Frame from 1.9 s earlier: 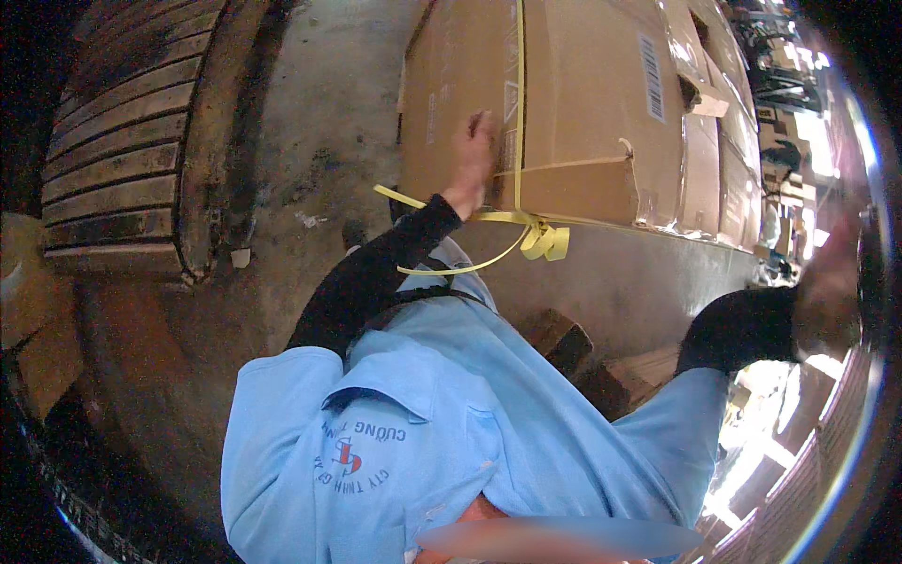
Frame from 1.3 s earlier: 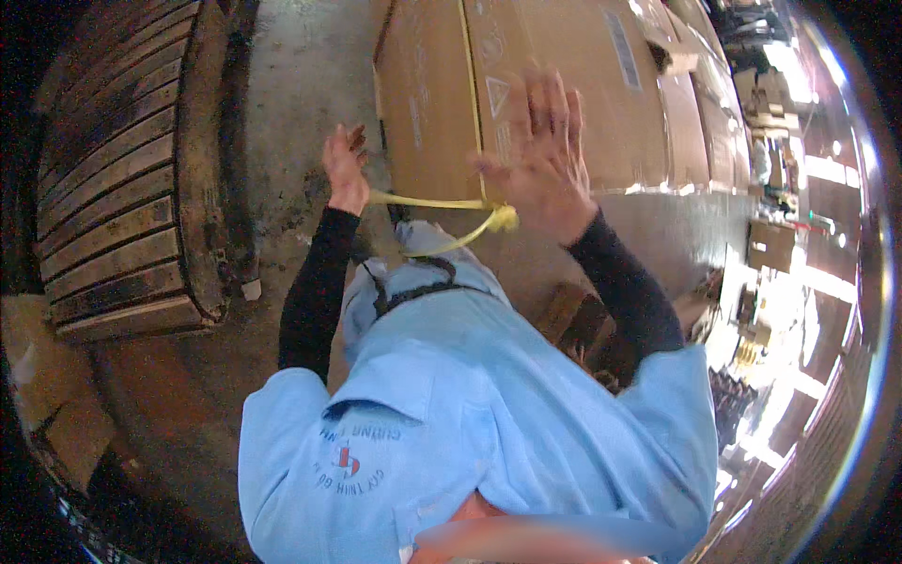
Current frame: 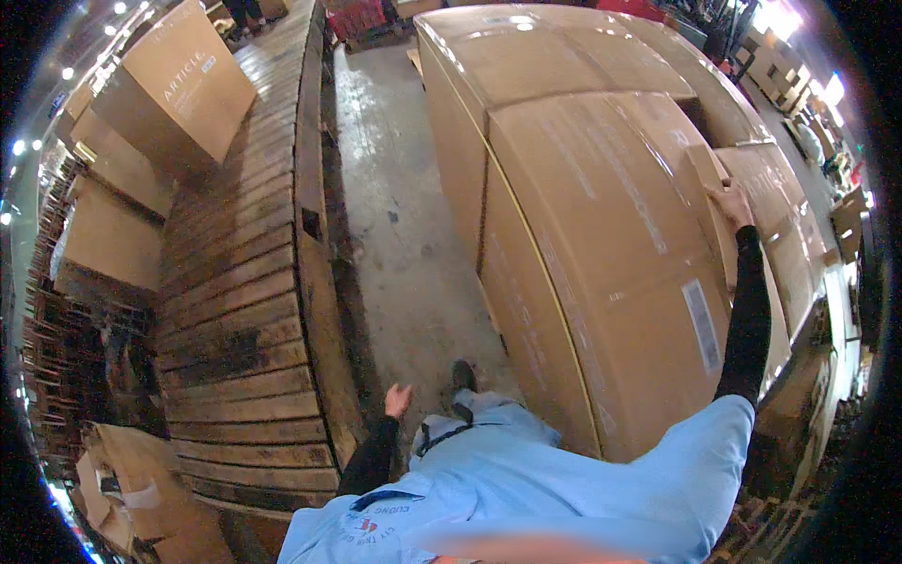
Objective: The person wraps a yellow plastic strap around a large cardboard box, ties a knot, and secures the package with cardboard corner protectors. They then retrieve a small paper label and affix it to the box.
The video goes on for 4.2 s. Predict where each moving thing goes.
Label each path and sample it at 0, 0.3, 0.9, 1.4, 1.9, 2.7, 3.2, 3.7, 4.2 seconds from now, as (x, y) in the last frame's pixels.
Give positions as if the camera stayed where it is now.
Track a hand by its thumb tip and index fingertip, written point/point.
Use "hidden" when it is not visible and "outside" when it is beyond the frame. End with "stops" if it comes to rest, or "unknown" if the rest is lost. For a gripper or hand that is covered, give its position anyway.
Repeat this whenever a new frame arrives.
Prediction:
cardboard corner protector: (712, 180) (694, 160) (603, 77) (589, 58) (554, 16) outside outside (500, 17) (512, 46)
left hand: (407, 386)/(400, 384) (364, 375)/(361, 379) (360, 201)/(359, 207) (447, 34)/(450, 42) (483, 43)/(491, 55) (517, 51)/(528, 52) (524, 42)/(523, 51) (515, 54)/(522, 65) (517, 74)/(515, 80)
right hand: (710, 188)/(724, 179) (690, 160)/(696, 157) (574, 66)/(577, 51) (571, 63)/(574, 37) (550, 29)/outside outside outside (503, 18)/(512, 10) (494, 9)/outside

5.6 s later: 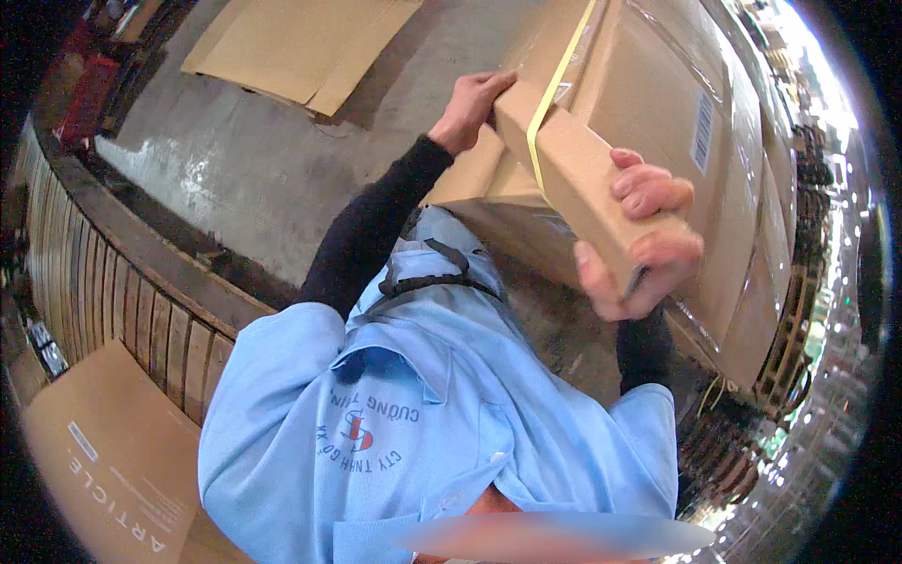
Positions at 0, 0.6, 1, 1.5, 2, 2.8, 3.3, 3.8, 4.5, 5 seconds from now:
cardboard corner protector: (578, 176) (581, 176) (588, 170) (592, 212) (592, 195) (577, 204) (526, 223) (501, 225) hidden hidden
left hand: (512, 73)/(518, 90) (466, 167)/(481, 186) (480, 218)/(462, 196) (534, 260)/(526, 205) (527, 200)/(519, 159) (536, 235)/(522, 179) (508, 245)/(506, 223) (493, 241)/(502, 201) (384, 182)/(375, 165) (264, 138)/(254, 141)
right hand: (582, 247)/(645, 251) (637, 212)/(664, 144) (614, 211)/(639, 164) (648, 132)/(610, 112) (644, 136)/(641, 162) (606, 168)/(607, 98) (484, 235)/(507, 155) (499, 216)/(513, 205) (692, 98)/(706, 98) (658, 12)/(668, 16)

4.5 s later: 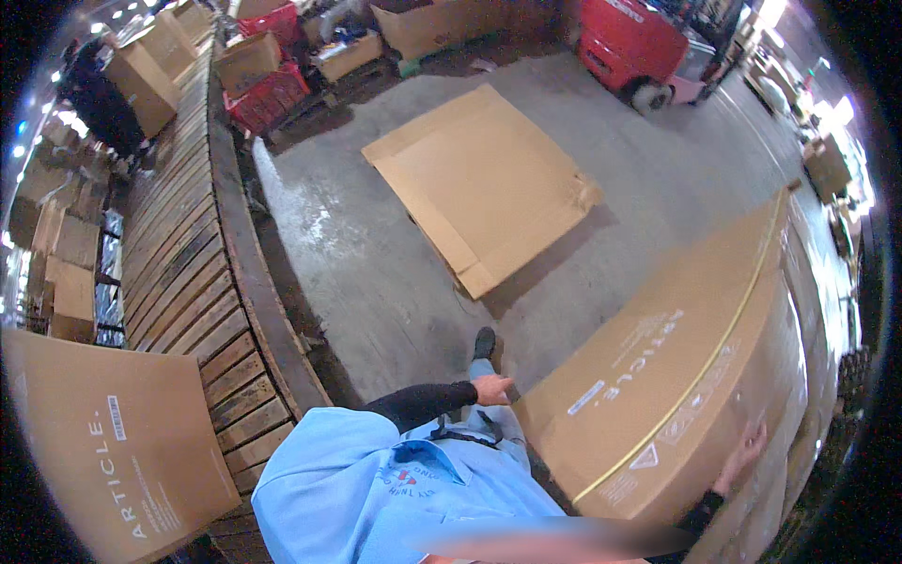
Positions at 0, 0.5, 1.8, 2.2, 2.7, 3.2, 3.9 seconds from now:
left hand: (508, 406)/(506, 384) (428, 305)/(416, 296) (281, 196)/(274, 206) (272, 175)/(264, 186) (291, 77)/(286, 83) (324, 64)/(319, 63) (329, 70)/(321, 72)
right hand: (751, 427)/(763, 423) (765, 350)/(771, 348) (241, 44)/(239, 49) (345, 94)/(349, 98) (373, 82)/(374, 89) (394, 48)/(397, 54) (349, 68)/(351, 71)

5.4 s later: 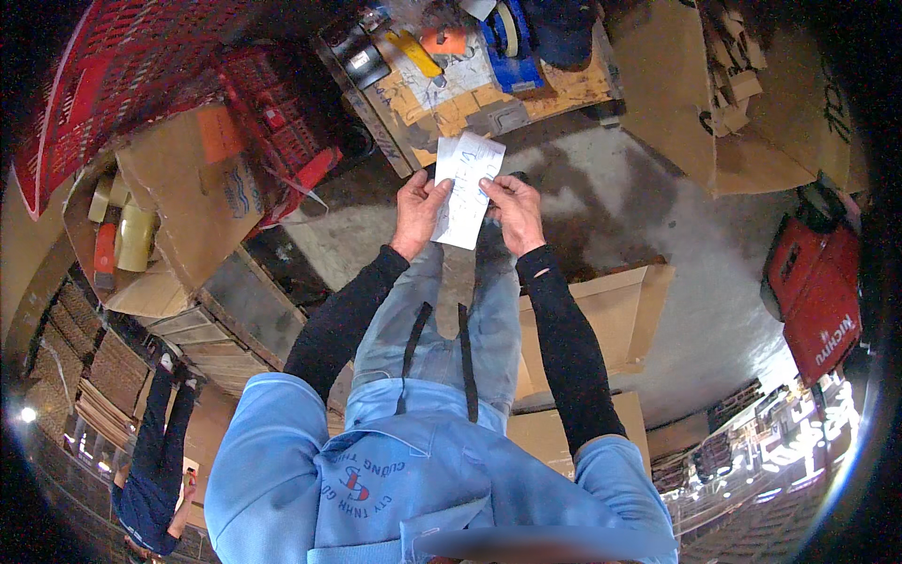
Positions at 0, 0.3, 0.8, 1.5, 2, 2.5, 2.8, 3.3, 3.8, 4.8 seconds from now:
white paper label marked 6: (467, 190) (471, 184) (476, 164) (420, 253) (528, 175) (538, 169) (538, 162) (541, 135) (552, 121) (543, 130)
white paper label marked 7: (445, 155) (442, 139) (438, 138) (422, 125) (404, 125) stops
left hand: (448, 183)/(440, 185) (449, 181)/(440, 187) (440, 168)/(431, 180) (413, 128)/(405, 133) (470, 143)/(460, 130) (496, 100)/(484, 91) (508, 75)/(495, 77) (524, 91)/(499, 84) (518, 110)/(495, 103) (527, 102)/(507, 91)
right hand: (483, 184)/(484, 182) (487, 179)/(489, 177) (488, 174)/(493, 173) (447, 251)/(431, 233) (537, 184)/(522, 178) (532, 177)/(523, 180) (538, 169)/(527, 170) (542, 139)/(531, 139) (526, 122)/(520, 119) (529, 129)/(523, 132)

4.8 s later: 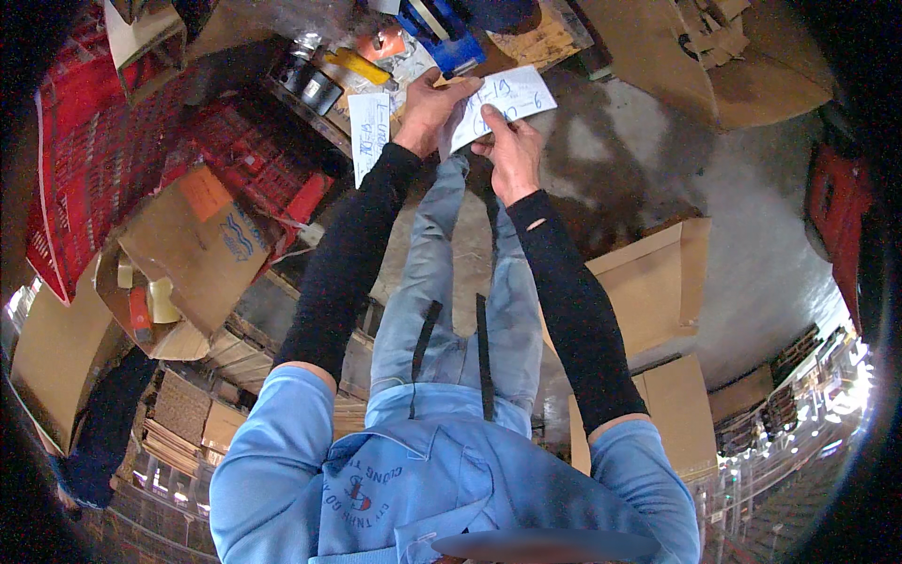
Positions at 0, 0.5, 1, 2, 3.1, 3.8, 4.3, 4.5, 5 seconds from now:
white paper label marked 6: (498, 107) (509, 117) (549, 174) (789, 283) (830, 341) (790, 393) (771, 408) (763, 410) (737, 429)
left hand: (477, 81)/(458, 75) (472, 76)/(450, 72) (520, 129)/(508, 119) (829, 289)/(832, 277) (845, 348)/(848, 344) (802, 401)/(802, 400) (781, 415)/(781, 414) (773, 420)/(774, 420) (743, 441)/(742, 442)
right hand: (487, 109)/(485, 114) (493, 124)/(494, 130) (544, 190)/(538, 195) (780, 294)/(778, 285) (828, 342)/(827, 339) (793, 389)/(792, 388) (774, 406)/(773, 404) (766, 408)/(765, 408) (742, 426)/(739, 426)

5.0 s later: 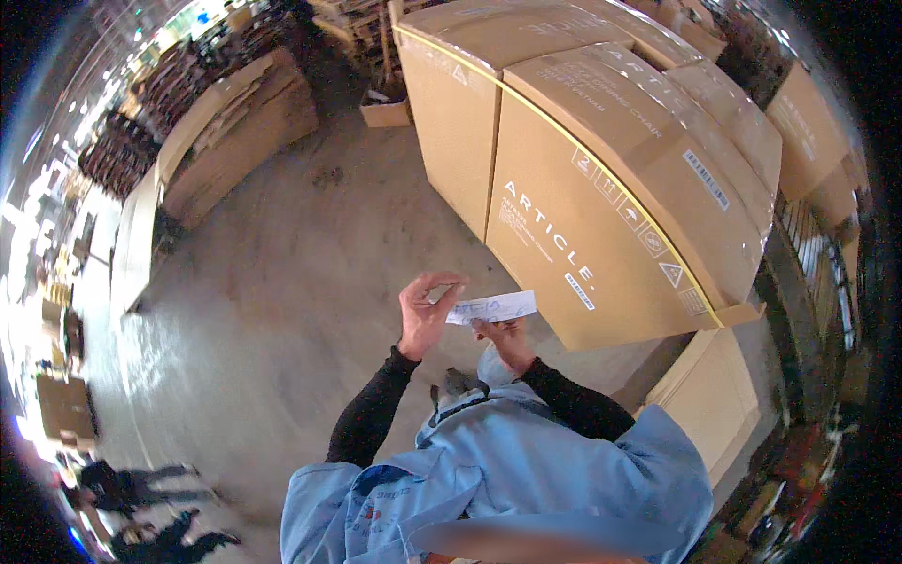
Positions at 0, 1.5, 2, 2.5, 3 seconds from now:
white paper label marked 6: (492, 307) (522, 116) (501, 118) (487, 122) (488, 122)
left hand: (457, 290)/(457, 284) (516, 106)/(520, 100) (515, 104)/(527, 97) (509, 110)/(520, 105) (507, 111)/(517, 102)
right hand: (476, 326)/(479, 313) (522, 127)/(540, 115) (514, 121)/(530, 112) (507, 125)/(515, 119) (510, 122)/(515, 123)

